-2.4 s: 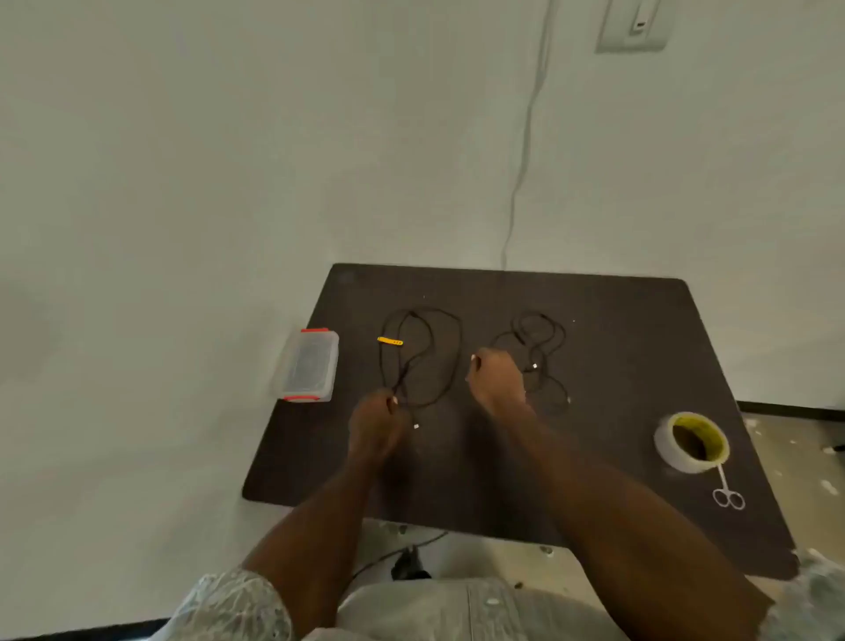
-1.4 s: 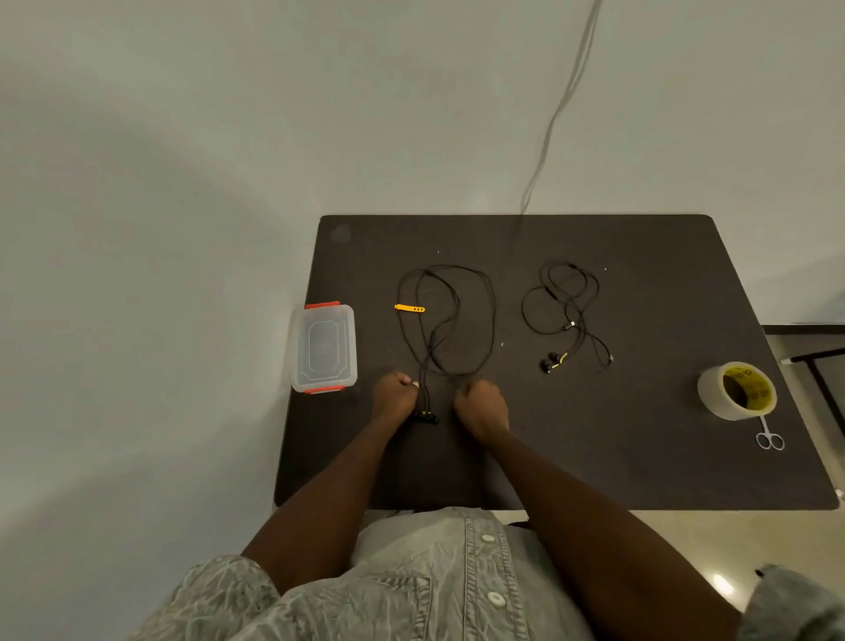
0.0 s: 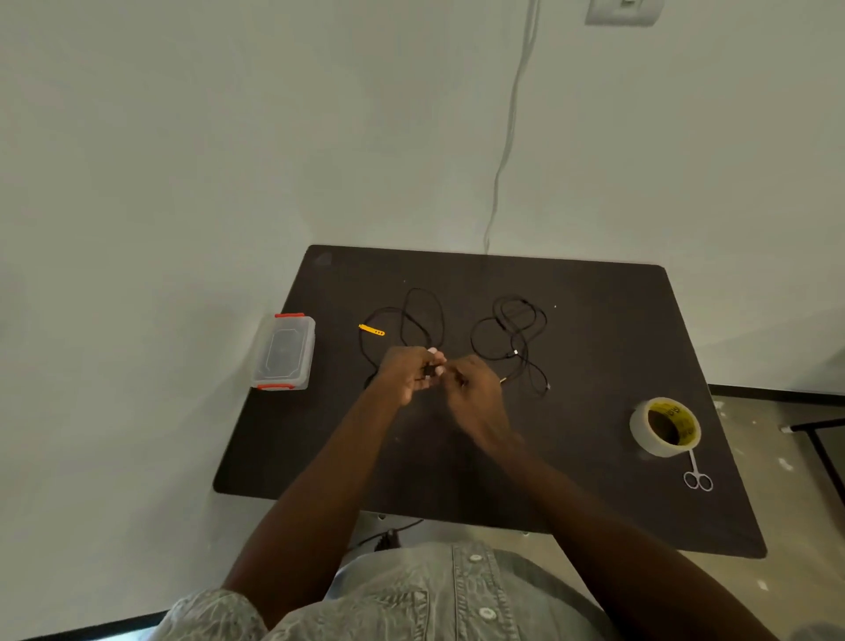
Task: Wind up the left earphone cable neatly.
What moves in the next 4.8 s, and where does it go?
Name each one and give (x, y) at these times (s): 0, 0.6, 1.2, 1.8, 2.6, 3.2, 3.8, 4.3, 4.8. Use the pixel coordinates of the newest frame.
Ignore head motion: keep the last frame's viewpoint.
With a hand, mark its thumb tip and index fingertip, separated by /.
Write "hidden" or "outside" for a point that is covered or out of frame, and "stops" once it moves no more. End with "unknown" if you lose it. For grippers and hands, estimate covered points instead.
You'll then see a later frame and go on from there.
black earphones with yellow strap: (409, 341) (397, 342) (394, 323) (428, 319) (423, 329) (430, 342) (436, 325) (425, 337) (432, 312)
left hand: (437, 358)/(441, 356) (388, 244)/(405, 240) (389, 156)/(395, 134) (411, 229)/(432, 195) (411, 190)/(433, 171) (395, 230)/(415, 196) (421, 211)/(443, 216) (367, 202)/(377, 185) (404, 229)/(429, 221)
right hand: (452, 373)/(443, 368) (400, 252)/(397, 254) (399, 228)/(392, 252) (433, 182)/(411, 189) (426, 207)/(418, 226) (436, 196)/(425, 218) (443, 177)/(437, 192) (406, 271)/(404, 293) (441, 189)/(429, 210)

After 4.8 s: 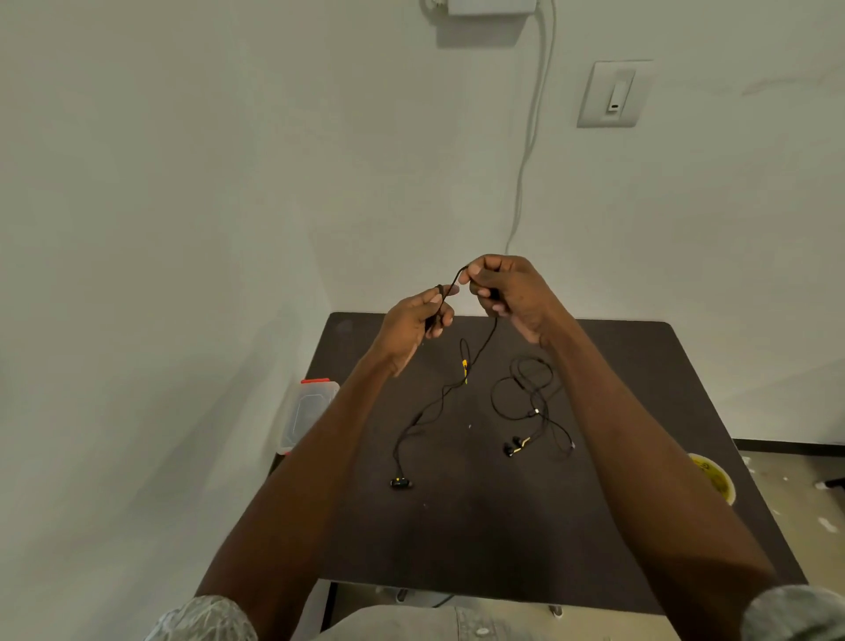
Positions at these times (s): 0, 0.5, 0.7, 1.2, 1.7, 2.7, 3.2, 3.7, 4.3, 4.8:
black earphones with yellow strap: (459, 374) (467, 377) (455, 392) (461, 366) (476, 352) (450, 329) (454, 308) (442, 304) (445, 291) (441, 296)
left hand: (436, 300)/(458, 293) (449, 288)/(472, 285) (426, 269)/(441, 252) (423, 294)/(427, 273) (448, 297)/(468, 300) (408, 278)/(413, 268) (406, 293)/(411, 282) (385, 281)/(386, 267) (413, 296)/(432, 307) (426, 273)/(449, 266)
right hand: (472, 267)/(462, 284) (464, 287)/(461, 298) (448, 321)/(441, 338) (459, 294)/(450, 306) (463, 256)/(461, 271) (448, 326)/(429, 319) (463, 296)/(457, 305) (462, 294)/(456, 309) (469, 260)/(457, 254) (449, 281)/(444, 292)

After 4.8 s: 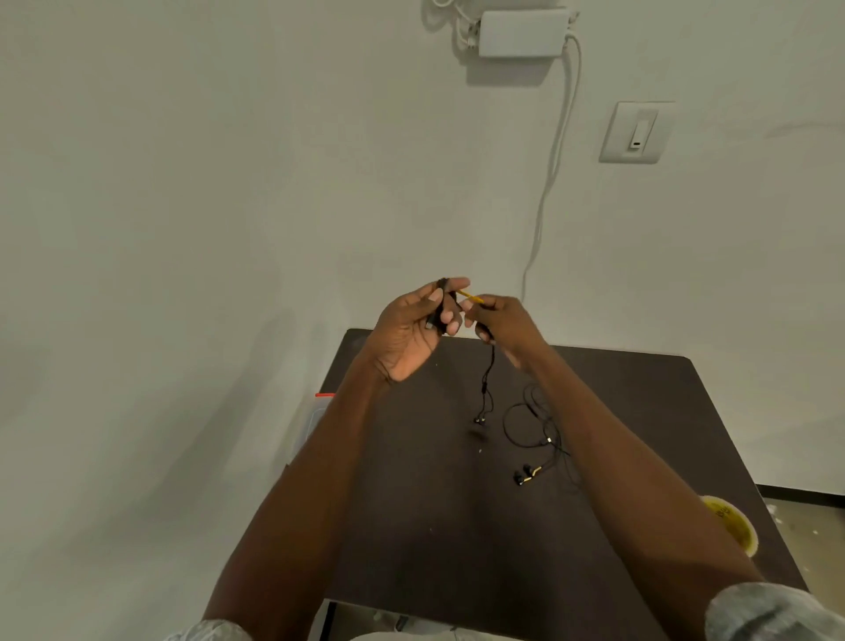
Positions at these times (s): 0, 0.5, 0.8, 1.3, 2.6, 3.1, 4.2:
black earphones with yellow strap: (456, 317) (460, 345) (481, 357) (489, 381) (464, 391) (460, 388) (453, 372)
left hand: (443, 295)/(465, 289) (458, 310)/(473, 323) (475, 345)/(483, 332) (489, 376)/(505, 389) (457, 370)/(466, 390) (448, 367)/(447, 383) (454, 352)/(449, 375)
right hand: (465, 303)/(459, 313) (462, 352)/(458, 368) (490, 364)/(476, 364) (507, 348)/(501, 359) (475, 372)/(466, 367) (455, 390)/(447, 382) (458, 366)/(460, 375)

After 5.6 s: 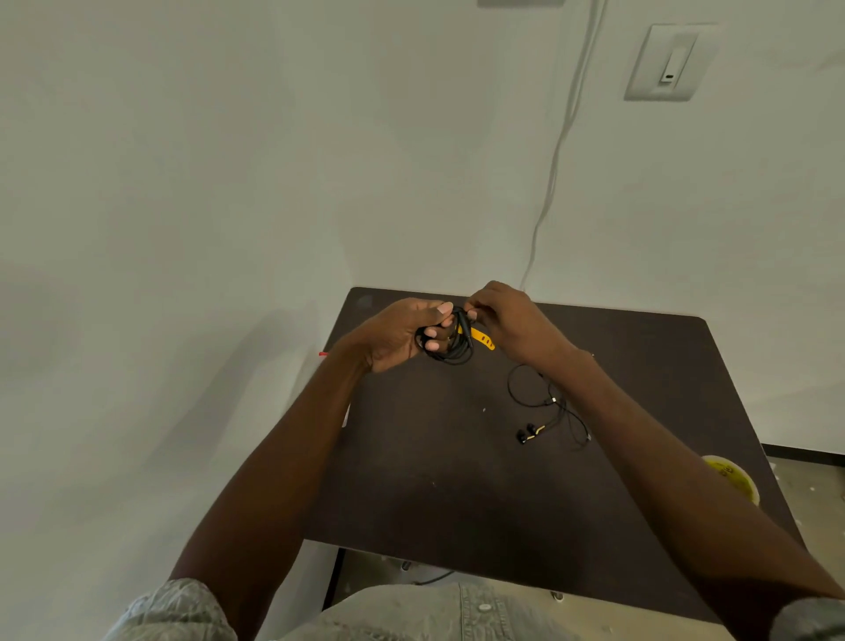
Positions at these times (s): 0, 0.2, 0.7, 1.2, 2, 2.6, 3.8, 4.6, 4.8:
black earphones with yellow strap: (449, 337) (453, 334) (450, 334) (461, 331) (458, 338) (456, 328) (459, 320) stops
left hand: (450, 306)/(444, 328) (453, 301)/(445, 325) (449, 304)/(449, 327) (458, 300)/(460, 323) (452, 317)/(458, 321) (455, 304)/(463, 317) (445, 306)/(456, 312) (444, 295)/(454, 305) (447, 300)/(456, 312)
right hand: (477, 313)/(470, 317) (475, 323)/(464, 329) (470, 318)/(469, 324) (471, 319)/(477, 325) (468, 318)/(481, 307) (469, 319)/(475, 332) (478, 313)/(475, 319) (483, 323)/(479, 328) (494, 304)/(486, 304)

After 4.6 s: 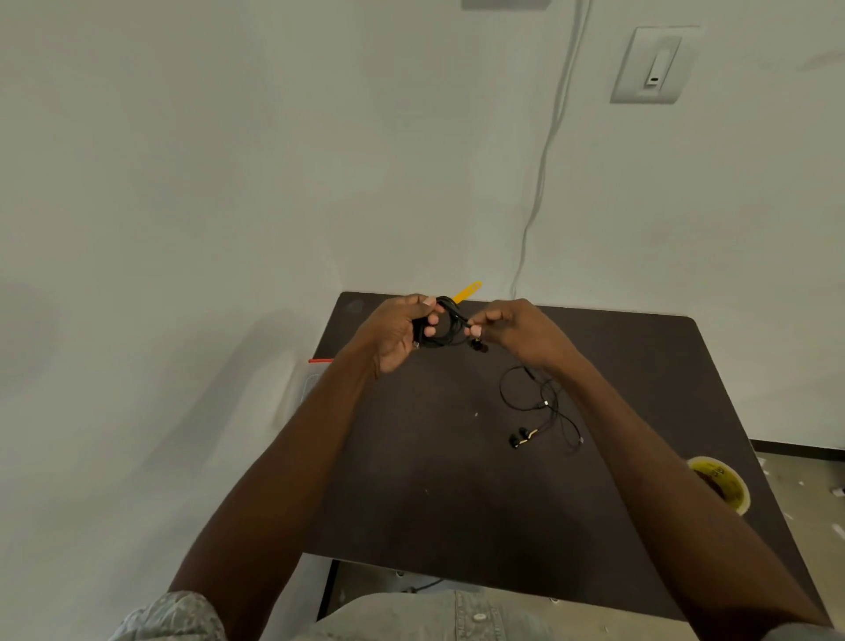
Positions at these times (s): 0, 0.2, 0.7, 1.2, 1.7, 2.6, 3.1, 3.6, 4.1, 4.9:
black earphones with yellow strap: (446, 324) (445, 327) (452, 338) (447, 336) (436, 332) (445, 335) (450, 342) (449, 362) (449, 389) (424, 434)
left hand: (433, 302)/(442, 312) (436, 307)/(444, 319) (452, 313)/(457, 333) (448, 312)/(456, 327) (434, 317)/(437, 330) (450, 316)/(452, 323) (455, 324)/(457, 332) (443, 348)/(446, 352) (436, 379)/(443, 381) (419, 426)/(416, 428)
right hand: (471, 330)/(467, 335) (483, 311)/(475, 310) (479, 294)/(467, 294) (460, 326)/(450, 325) (454, 330)/(455, 327) (469, 325)/(467, 320) (451, 333)/(467, 342) (467, 349)/(469, 355) (473, 374)/(470, 378) (454, 427)/(449, 425)

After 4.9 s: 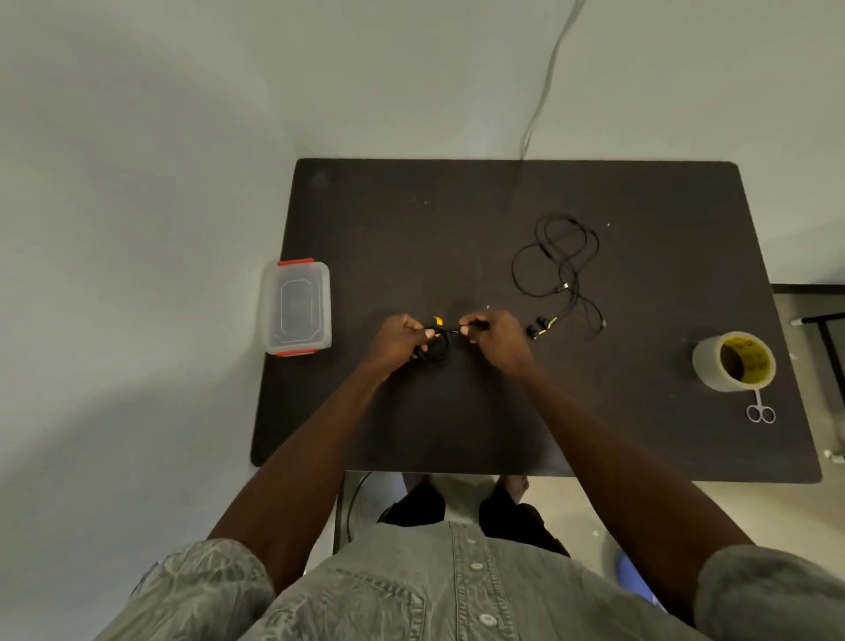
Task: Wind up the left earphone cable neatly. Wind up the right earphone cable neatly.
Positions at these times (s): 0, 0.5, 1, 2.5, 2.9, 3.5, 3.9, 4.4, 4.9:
black earphones with yellow strap: (436, 341) (436, 342) (457, 340) stops
black earphones with gold accents: (560, 272) (560, 272) (560, 272) (573, 267) (586, 270) (622, 300) (636, 292) (685, 300) (693, 303)
left hand: (428, 333)/(425, 335) (423, 331)/(419, 340) (409, 324)/(410, 334) (559, 297)/(556, 296) (566, 289)/(562, 293) (592, 227)/(613, 211) (639, 212)/(648, 220) (746, 206)/(766, 217) (690, 187)/(724, 164)
right hand: (469, 329)/(462, 327) (464, 336)/(461, 329) (469, 335)/(471, 311) (607, 318)/(612, 306) (623, 307)/(628, 300) (628, 232)/(623, 236) (667, 214)/(648, 197) (751, 170)/(724, 188) (786, 226)/(755, 256)

